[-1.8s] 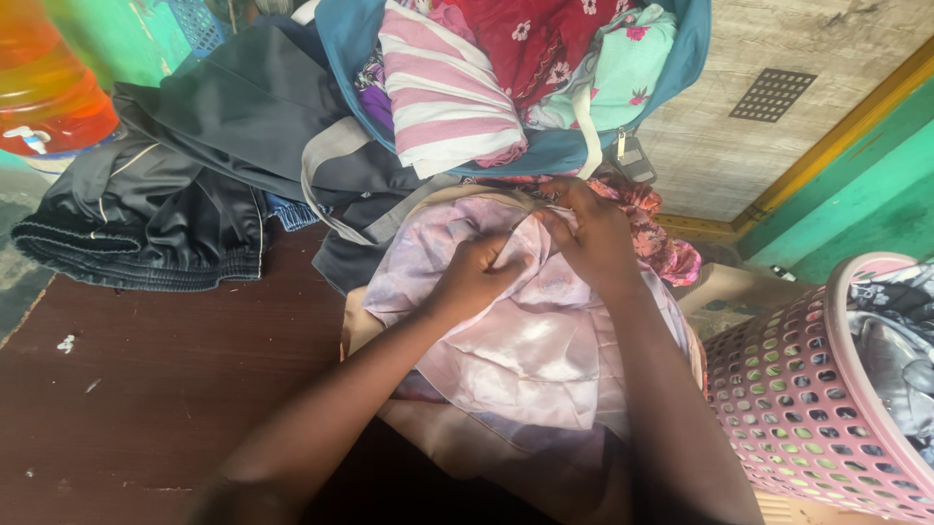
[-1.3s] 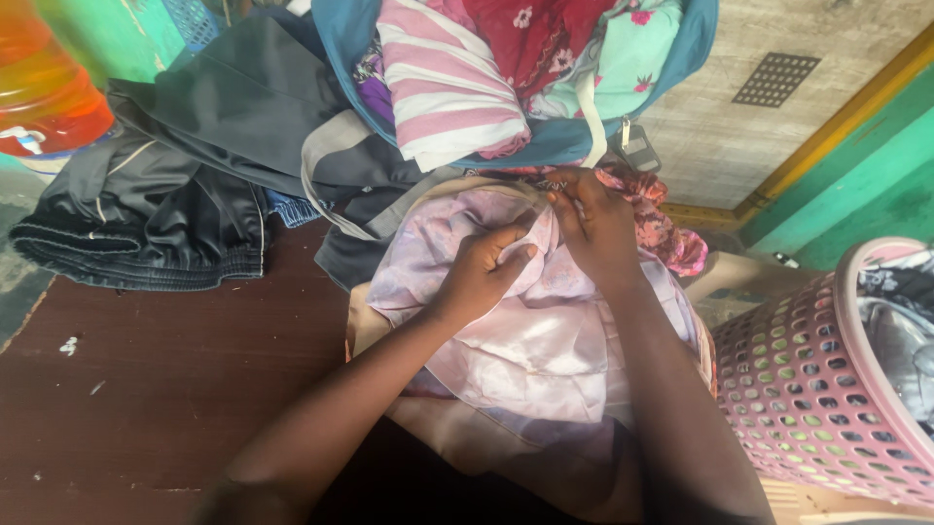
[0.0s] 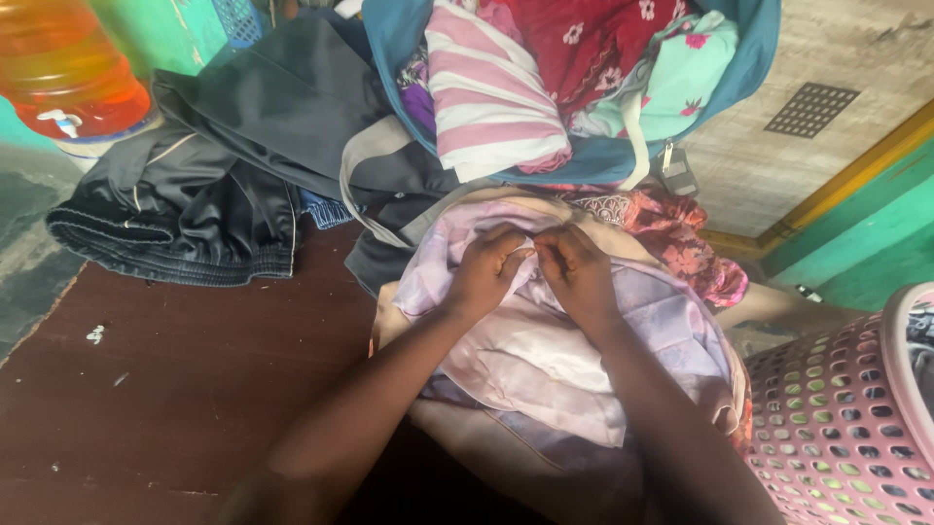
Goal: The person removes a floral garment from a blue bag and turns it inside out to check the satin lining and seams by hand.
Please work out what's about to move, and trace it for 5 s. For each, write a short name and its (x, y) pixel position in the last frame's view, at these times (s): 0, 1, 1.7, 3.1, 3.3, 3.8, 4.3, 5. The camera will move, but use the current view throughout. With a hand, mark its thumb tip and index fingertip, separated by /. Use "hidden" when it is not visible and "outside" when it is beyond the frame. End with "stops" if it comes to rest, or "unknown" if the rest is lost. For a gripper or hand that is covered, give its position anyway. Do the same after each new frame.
right hand: (542, 249)/(542, 242) (559, 251)/(565, 247) (543, 251)/(547, 247) (540, 255)/(546, 250) (541, 258)/(549, 252) (541, 253)/(545, 245) (546, 254)/(552, 246) (557, 245)/(563, 241)

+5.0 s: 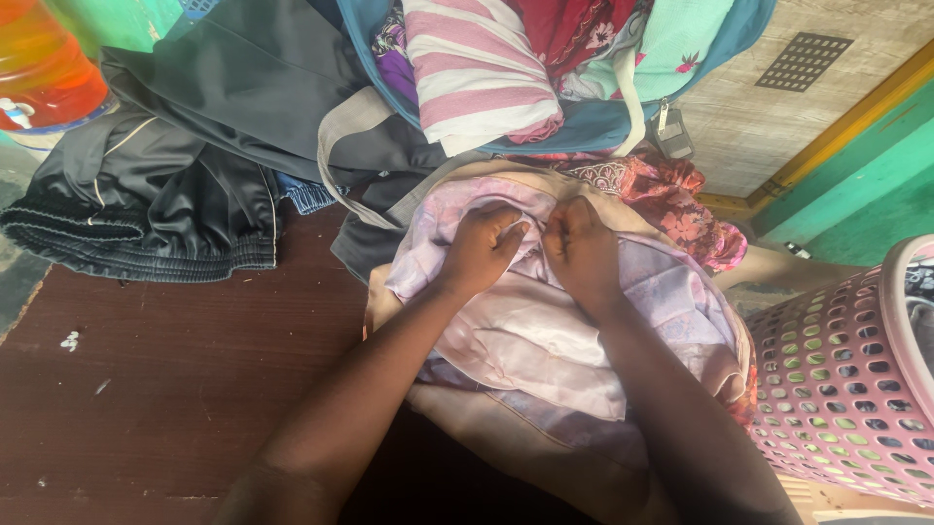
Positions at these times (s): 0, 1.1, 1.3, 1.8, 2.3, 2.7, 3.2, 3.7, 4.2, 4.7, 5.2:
left hand: (526, 229)/(525, 222) (465, 180)/(480, 183) (462, 176)/(479, 170) (534, 218)/(529, 213) (507, 195)/(517, 212) (512, 203)/(515, 217) (509, 200)/(509, 219) (523, 210)/(531, 210) (521, 210)/(525, 205) (523, 205)/(532, 202) (514, 202)/(515, 198)
right hand: (552, 223)/(558, 217) (592, 197)/(598, 199) (589, 198)/(598, 192) (531, 234)/(545, 199) (530, 233)/(544, 203) (538, 227)/(544, 216) (568, 211)/(570, 208) (573, 198)/(577, 192) (600, 187)/(613, 178) (531, 232)/(537, 217) (572, 207)/(581, 203)

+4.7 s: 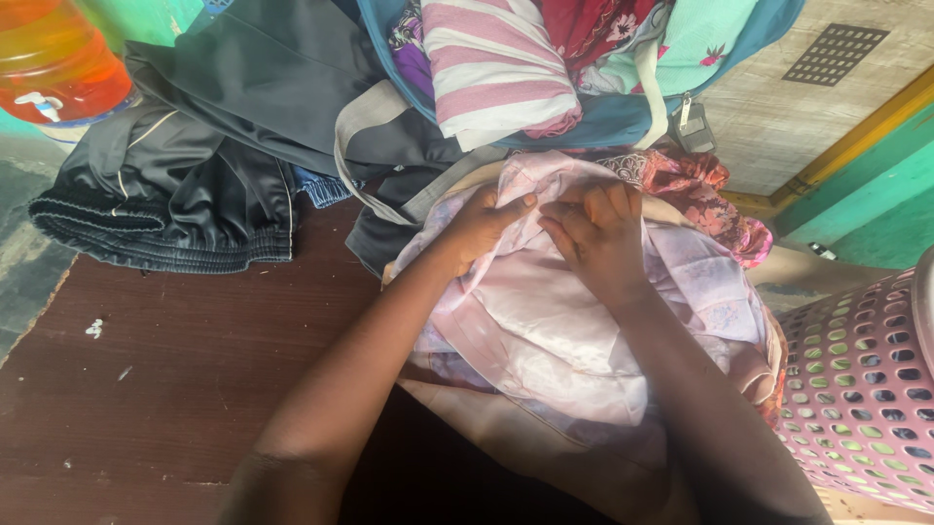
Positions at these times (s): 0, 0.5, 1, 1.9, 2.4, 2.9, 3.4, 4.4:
floral garment with pink satin lining: (569, 303) (569, 303) (568, 301) (564, 298) (568, 295) (575, 305) (581, 303) (599, 293)
left hand: (534, 198)/(543, 195) (525, 195)/(526, 192) (527, 188)/(535, 193) (506, 157)/(514, 151) (498, 144)/(507, 141) (485, 135)/(498, 132) (539, 221)/(543, 218) (563, 256)/(589, 218)
right hand: (541, 224)/(547, 209) (583, 200)/(592, 196) (548, 216)/(584, 183) (580, 218)/(580, 196) (665, 170)/(661, 168) (537, 269)/(535, 265) (572, 205)/(574, 202) (620, 254)/(616, 243)

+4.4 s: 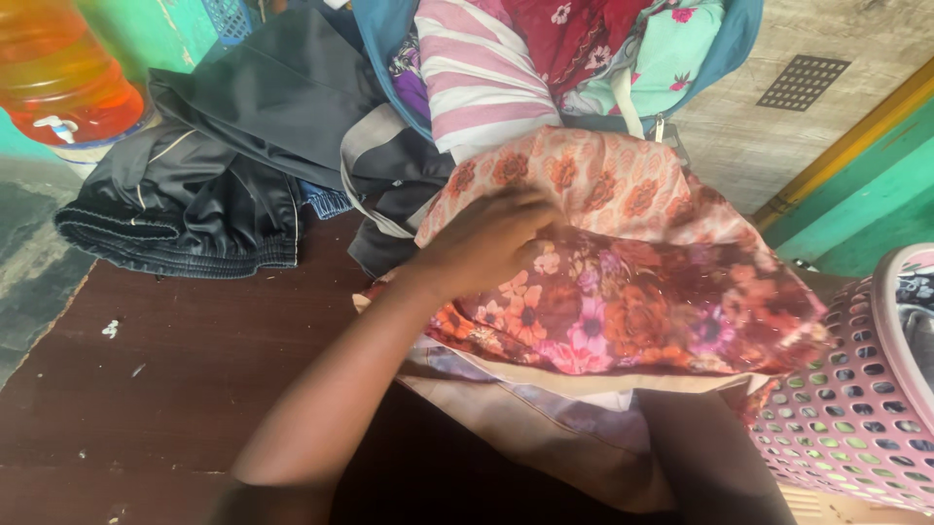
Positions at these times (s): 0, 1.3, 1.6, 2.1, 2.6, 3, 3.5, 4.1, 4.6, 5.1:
left hand: (549, 255)/(572, 221) (563, 349)/(577, 295) (565, 339)/(561, 290) (561, 330)/(562, 270) (541, 239)/(564, 219) (532, 211)/(536, 193) (534, 218)/(544, 201) (541, 232)/(536, 226) (542, 234)/(568, 214) (549, 233)/(545, 224)
right hand: (604, 257)/(601, 247) (605, 245)/(605, 230) (604, 242)/(604, 226) (607, 240)/(608, 222) (596, 236)/(599, 217) (584, 243)/(586, 222) (581, 249)/(584, 226) (582, 251)/(585, 225) (585, 250)/(590, 223) (588, 251)/(593, 222)

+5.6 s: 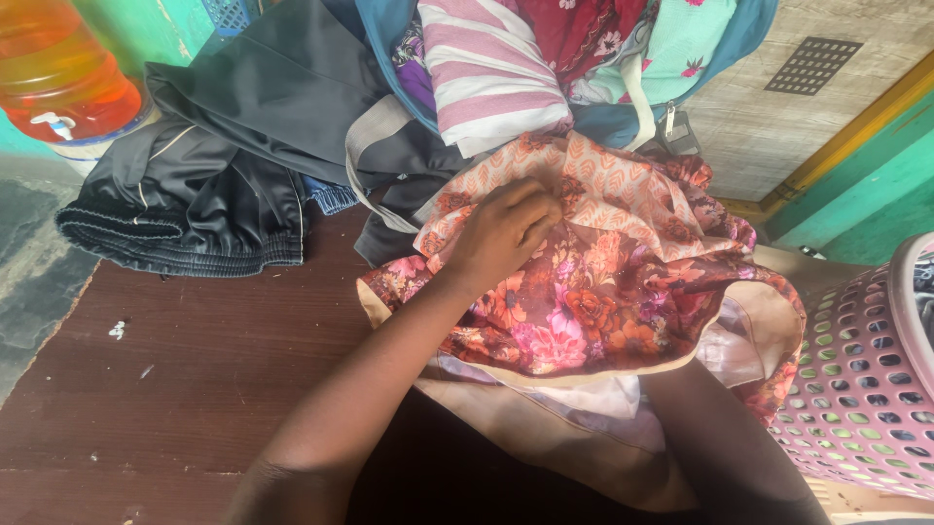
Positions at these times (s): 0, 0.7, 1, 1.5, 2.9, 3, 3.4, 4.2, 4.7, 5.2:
floral garment with pink satin lining: (591, 295) (567, 292) (567, 302) (573, 310) (583, 303) stops
left hand: (555, 218)/(553, 212) (558, 236)/(565, 218) (545, 244)/(551, 218) (538, 245)/(545, 209) (561, 254)/(576, 184) (563, 257)/(579, 185) (564, 270)/(586, 190) (527, 222)/(545, 177) (509, 191)/(530, 172) (535, 211)/(558, 189)
right hand: (638, 250)/(645, 214) (535, 159)/(520, 116) (557, 192)/(552, 178) (543, 268)/(574, 210) (639, 228)/(628, 196) (641, 229)/(629, 199) (653, 222)/(640, 198) (556, 237)/(557, 208) (616, 252)/(600, 245) (574, 248)/(562, 210)

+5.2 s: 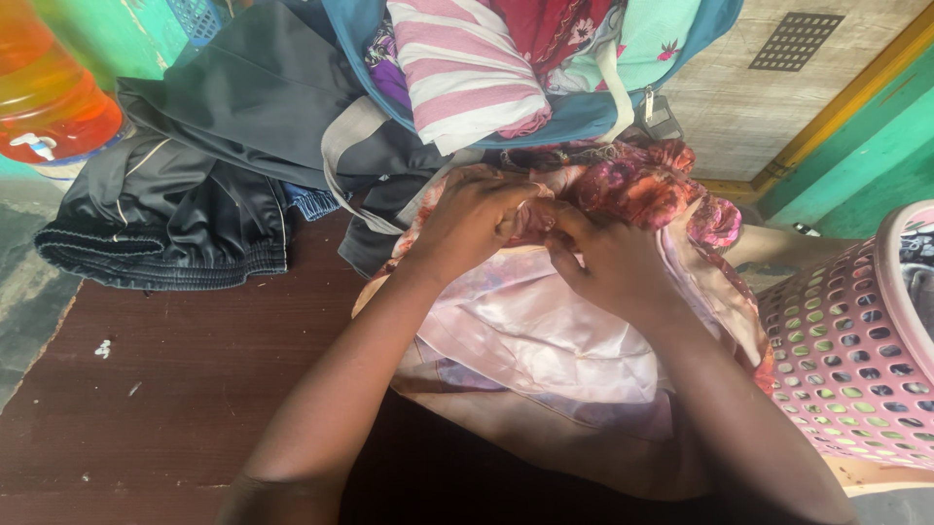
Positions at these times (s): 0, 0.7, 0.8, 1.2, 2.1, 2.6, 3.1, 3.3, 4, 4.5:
left hand: (514, 210)/(536, 186) (512, 196)/(518, 181) (513, 196)/(521, 183) (530, 216)/(514, 211) (473, 198)/(470, 186) (521, 209)/(535, 182) (483, 191)/(478, 183) (465, 166)/(458, 162) (539, 241)/(535, 185) (473, 160)/(479, 135)
right hand: (555, 246)/(541, 208) (538, 235)/(533, 201) (537, 239)/(531, 200) (538, 249)/(543, 233) (534, 250)/(528, 234) (571, 207)/(577, 177) (566, 228)/(570, 192) (573, 274)/(568, 214) (626, 202)/(618, 185) (551, 243)/(572, 192)

